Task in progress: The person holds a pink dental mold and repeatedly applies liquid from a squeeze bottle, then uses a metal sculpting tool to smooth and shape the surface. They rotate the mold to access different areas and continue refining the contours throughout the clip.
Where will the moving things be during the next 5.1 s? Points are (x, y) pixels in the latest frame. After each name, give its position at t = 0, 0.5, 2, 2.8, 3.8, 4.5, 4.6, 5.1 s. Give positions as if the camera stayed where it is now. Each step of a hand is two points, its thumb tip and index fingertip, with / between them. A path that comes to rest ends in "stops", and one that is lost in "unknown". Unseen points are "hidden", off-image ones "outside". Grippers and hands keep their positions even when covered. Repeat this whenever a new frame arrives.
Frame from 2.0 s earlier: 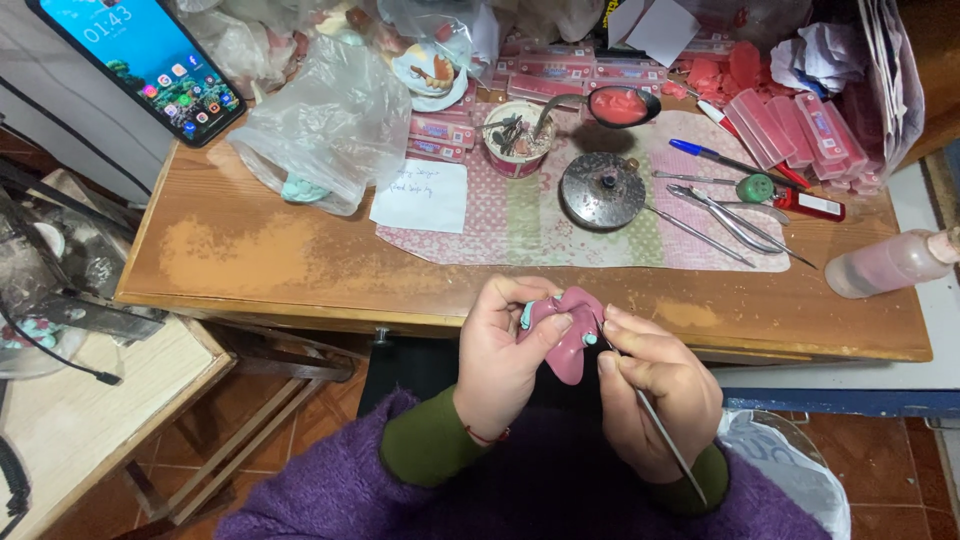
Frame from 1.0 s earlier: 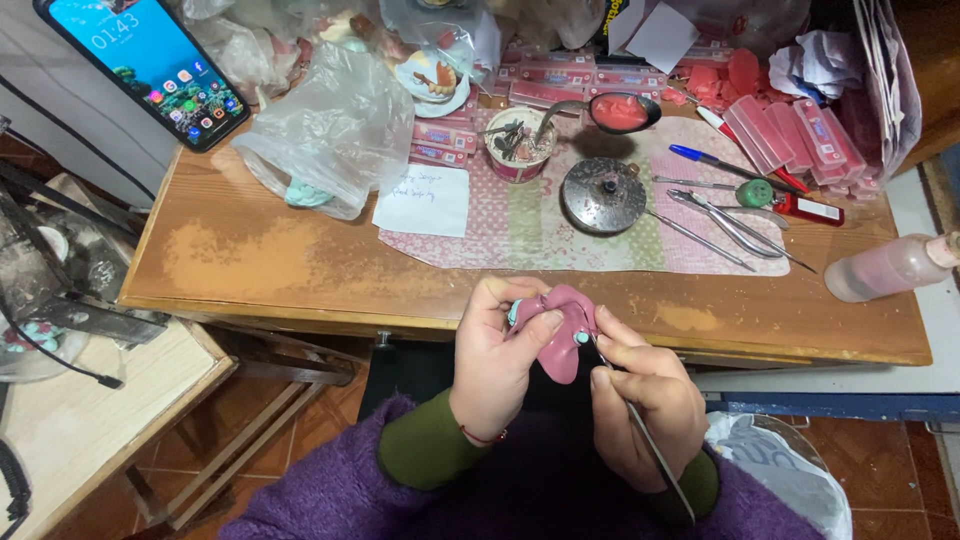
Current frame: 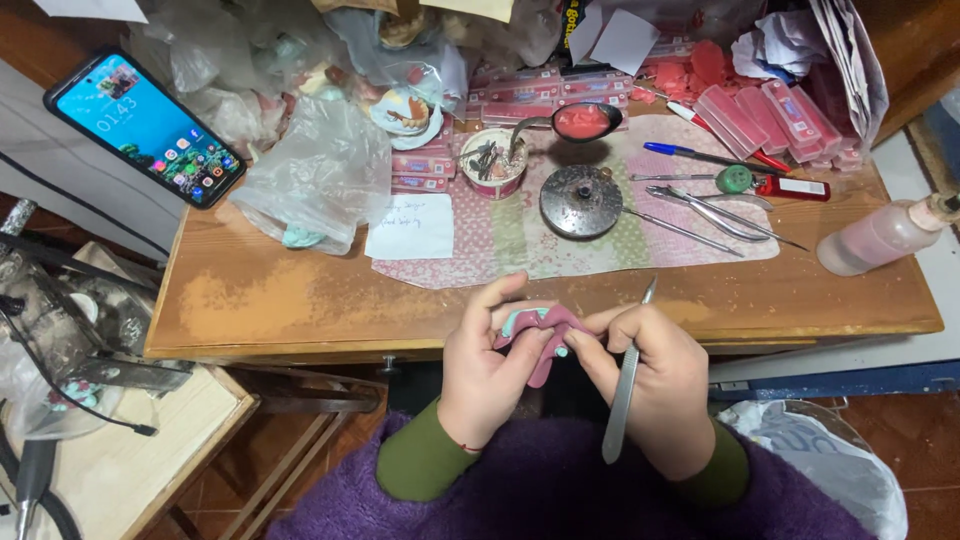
pink wax dental mold on teal cast: (537, 333) (550, 352) (558, 388) (539, 353) (525, 323) stops
metal scalpel sculpting tool: (629, 375) (714, 388) (665, 416) (717, 431) (650, 385) (646, 384) (646, 385) (648, 398)
translucent squeeze bottle torch: (879, 237) (879, 237) (879, 237) (879, 237) (598, 347) (595, 347) (594, 347) (596, 359)
curved pink wax strip: hidden (603, 327) (733, 292) stops
left hand: (543, 331)/(520, 278) (559, 352)/(550, 277) (559, 389)/(532, 311) (531, 342)/(539, 312) (541, 342)/(515, 222) (533, 351)/(513, 227) (527, 349)/(509, 224) (525, 338)/(522, 235)
right hand: (576, 332)/(620, 347) (642, 335)/(698, 352) (591, 388)/(638, 391) (656, 378)/(720, 377) (582, 372)/(650, 357) (579, 364)/(641, 361) (580, 367)/(641, 365) (581, 379)/(645, 377)

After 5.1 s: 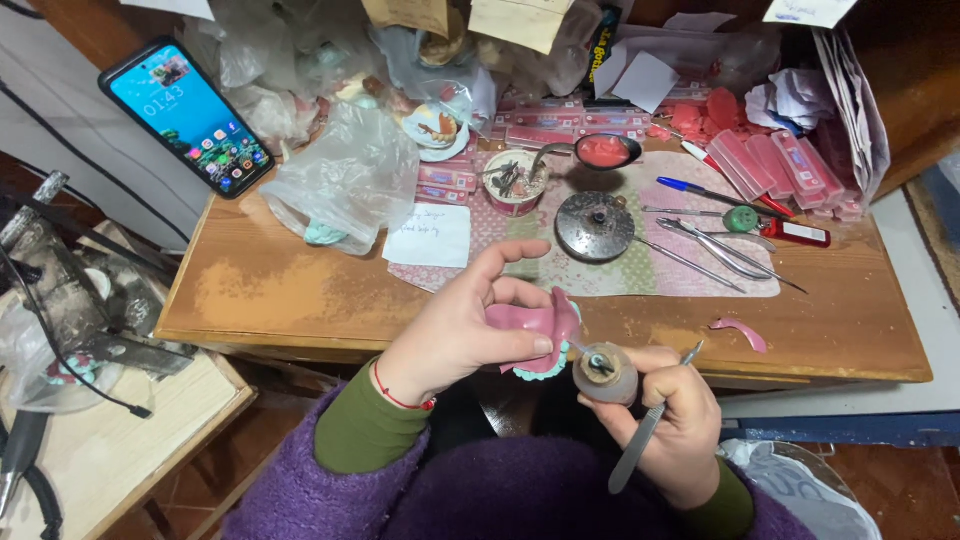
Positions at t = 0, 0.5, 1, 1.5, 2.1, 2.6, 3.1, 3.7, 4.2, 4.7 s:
pink wax dental mold on teal cast: (537, 330) (551, 345) (561, 360) (559, 361) (554, 357) (555, 361) (554, 370) (563, 386) (570, 383) (569, 380)
metal scalpel sculpting tool: (654, 417) (847, 369) (886, 339) (726, 390) (667, 404) (664, 407) (676, 400) (670, 418) (663, 419) (666, 424)
translucent squeeze bottle torch: (606, 375) (836, 307) (873, 290) stops
left hand: (543, 345)/(545, 250) (560, 339)/(579, 300) (571, 347)/(584, 333) (575, 351)/(587, 337) (572, 349)/(584, 333) (573, 354)/(582, 337) (572, 362)/(585, 347) (572, 364)/(583, 348) (567, 365)/(573, 341) (562, 365)/(564, 338)
right hand: (589, 394)/(652, 396) (788, 320)/(858, 349) (849, 304)/(916, 326) (737, 381)/(681, 368) (607, 379)/(618, 365) (606, 382)/(625, 375) (612, 381)/(637, 376) (616, 396)/(644, 391) stops

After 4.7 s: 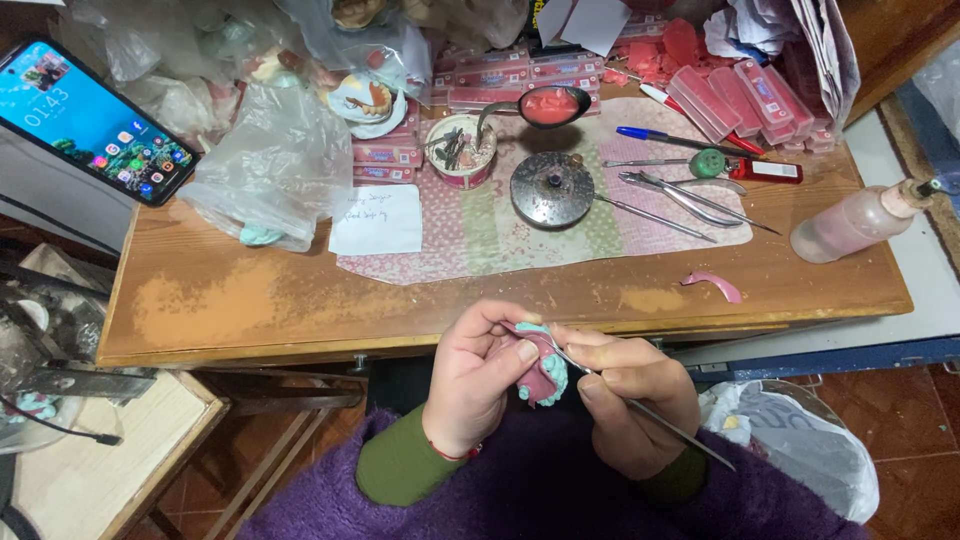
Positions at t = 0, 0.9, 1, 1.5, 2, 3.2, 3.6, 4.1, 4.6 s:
pink wax dental mold on teal cast: (537, 364) (536, 367) (528, 366) (499, 394) (496, 398) (503, 356) (507, 354) (507, 355) (520, 388)
metal scalpel sculpting tool: (638, 405) (650, 424) (660, 429) (651, 390) (645, 391) (595, 348) (599, 337) (584, 337) (677, 348)
left hand: (528, 349)/(528, 319) (527, 353)/(527, 322) (520, 350)/(520, 319) (508, 375)/(519, 349) (508, 383)/(522, 357) (514, 346)/(521, 317) (521, 344)/(520, 317) (520, 349)/(518, 319) (533, 377)/(541, 361)
right hand: (591, 380)/(608, 372) (606, 400)/(615, 389) (612, 407)/(621, 396) (597, 411)/(621, 394) (592, 415)/(608, 401) (546, 344)/(565, 332) (546, 340)/(578, 325) (544, 342)/(572, 330) (626, 357)/(664, 347)

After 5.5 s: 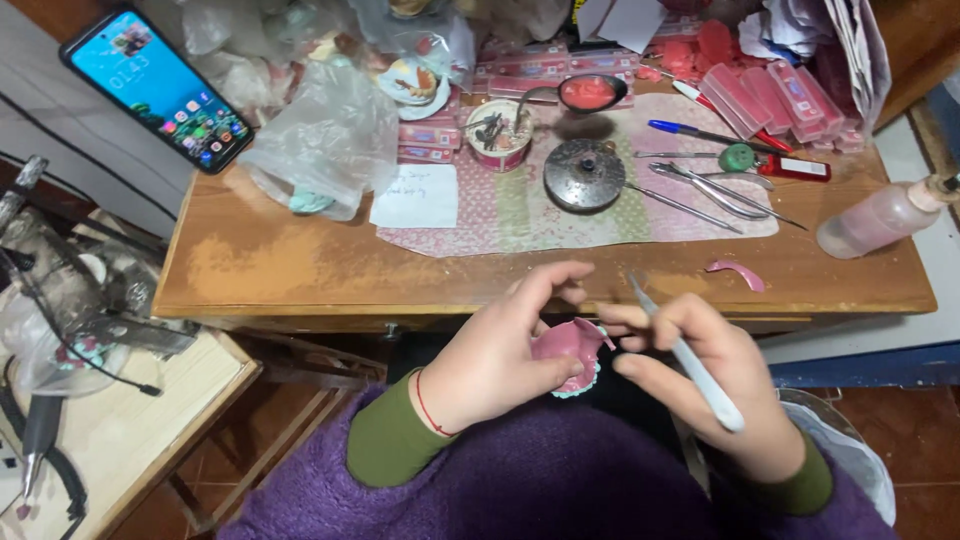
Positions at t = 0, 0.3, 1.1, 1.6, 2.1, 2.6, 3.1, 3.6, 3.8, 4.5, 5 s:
pink wax dental mold on teal cast: (570, 355) (559, 335) (579, 293) (578, 281) (552, 250) (543, 250) (547, 250) (545, 250) (545, 251) (561, 279) (569, 295)
metal scalpel sculpting tool: (684, 354) (643, 337) (675, 321) (909, 256) (710, 317) (650, 312) (662, 306) (675, 306) (699, 314) (930, 263) (752, 322)
translucent squeeze bottle torch: (881, 219) (881, 219) (881, 219) (895, 208) (653, 302) (593, 300) (606, 291) (619, 292) (640, 297) (899, 220) (843, 203)
left hand: (574, 369)/(584, 273) (556, 337)/(552, 247) (566, 312)/(573, 250) (563, 293)/(564, 239) (548, 294)/(530, 214) (536, 293)/(521, 210) (536, 294)/(521, 210) (535, 292)/(519, 211) (536, 295)/(521, 212) (541, 297)/(547, 240) (544, 311)/(559, 250)
right hand: (631, 359)/(665, 349) (588, 333)/(626, 330) (627, 317)/(678, 313) (854, 225)/(935, 240) (636, 331)/(705, 305) (581, 325)/(639, 309) (591, 313)/(649, 304) (604, 311)/(661, 308) (627, 315)/(687, 313) (864, 246)/(925, 255) (827, 317)/(735, 304)

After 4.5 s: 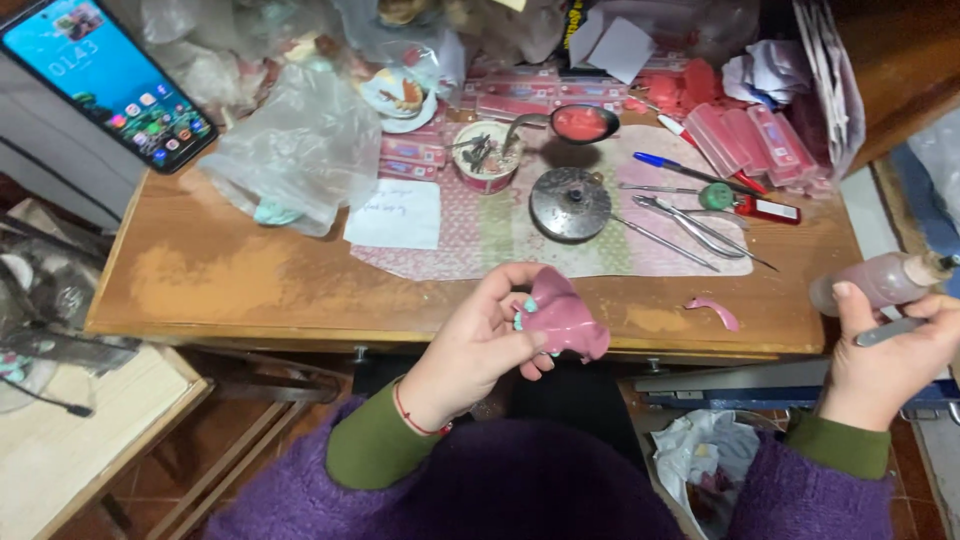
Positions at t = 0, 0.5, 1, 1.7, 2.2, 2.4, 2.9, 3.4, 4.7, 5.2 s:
pink wax dental mold on teal cast: (559, 318) (565, 335) (557, 330) (551, 327) (551, 331) (549, 332) (553, 333) (551, 333) (553, 341) (561, 295)
metal scalpel sculpting tool: (900, 327) (747, 380) (656, 395) (628, 391) (632, 389) (631, 386) (634, 384) (642, 383) outside (842, 348)
translucent squeeze bottle torch: (874, 283) (868, 283) (868, 283) (868, 283) (868, 283) (868, 283) (868, 283) (868, 283) (868, 283) (807, 303)
left hand: (538, 336)/(547, 275) (539, 349)/(558, 286) (543, 345)/(550, 283) (538, 348)/(550, 280) (547, 343)/(544, 285) (545, 341)/(544, 284) (545, 341)/(546, 288) (542, 336)/(547, 290) (544, 341)/(545, 311) (555, 321)/(552, 251)
right hand: (840, 304)/(896, 319) (822, 384)/(732, 359) (609, 384)/(623, 367) (580, 375)/(614, 367) (583, 372)/(608, 373) (588, 371)/(611, 373) (590, 374)/(610, 374) (600, 376)/(617, 377) outside (764, 318)/(841, 332)

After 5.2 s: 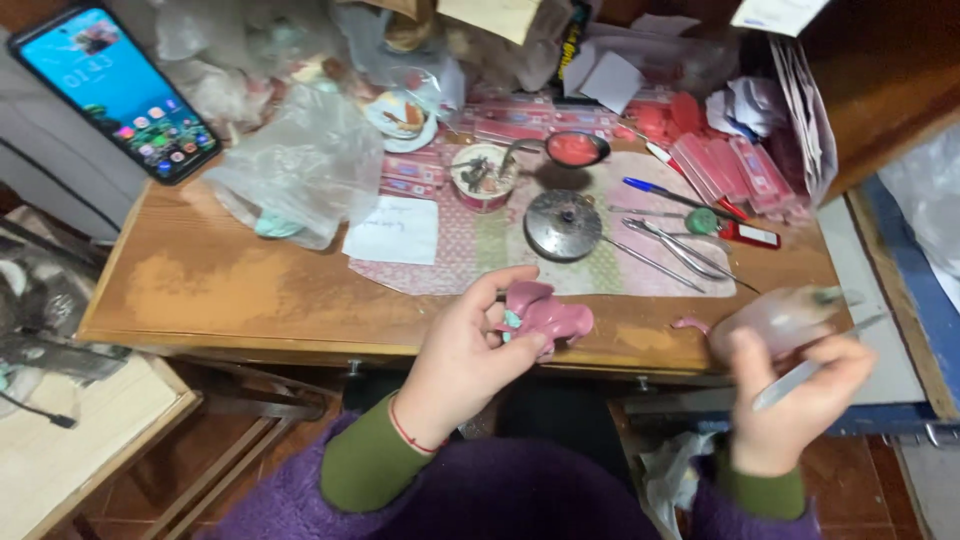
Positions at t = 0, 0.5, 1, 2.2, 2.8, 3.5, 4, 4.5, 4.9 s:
pink wax dental mold on teal cast: (545, 316) (525, 298) (519, 297) (548, 336) (519, 317) stops
metal scalpel sculpting tool: (810, 368) (640, 367) (643, 373) (814, 381) (641, 412) (587, 407) (587, 403) (587, 407) (587, 413)
translucent squeeze bottle torch: (777, 326) (587, 353) (588, 357) (808, 281) stops
left hand: (539, 342)/(536, 274) (526, 321)/(505, 245) (517, 317)/(500, 247) (554, 355)/(563, 312) (530, 332)/(530, 301) (526, 321)/(520, 297) (516, 326)/(512, 298) stops
right hand: (737, 340)/(808, 352) (566, 377)/(627, 365) (573, 379)/(631, 370) (875, 423)/(826, 351) (591, 371)/(600, 357) (547, 366)/(570, 365) (545, 363)/(567, 366) (547, 370)/(572, 374) (549, 380)/(574, 384)

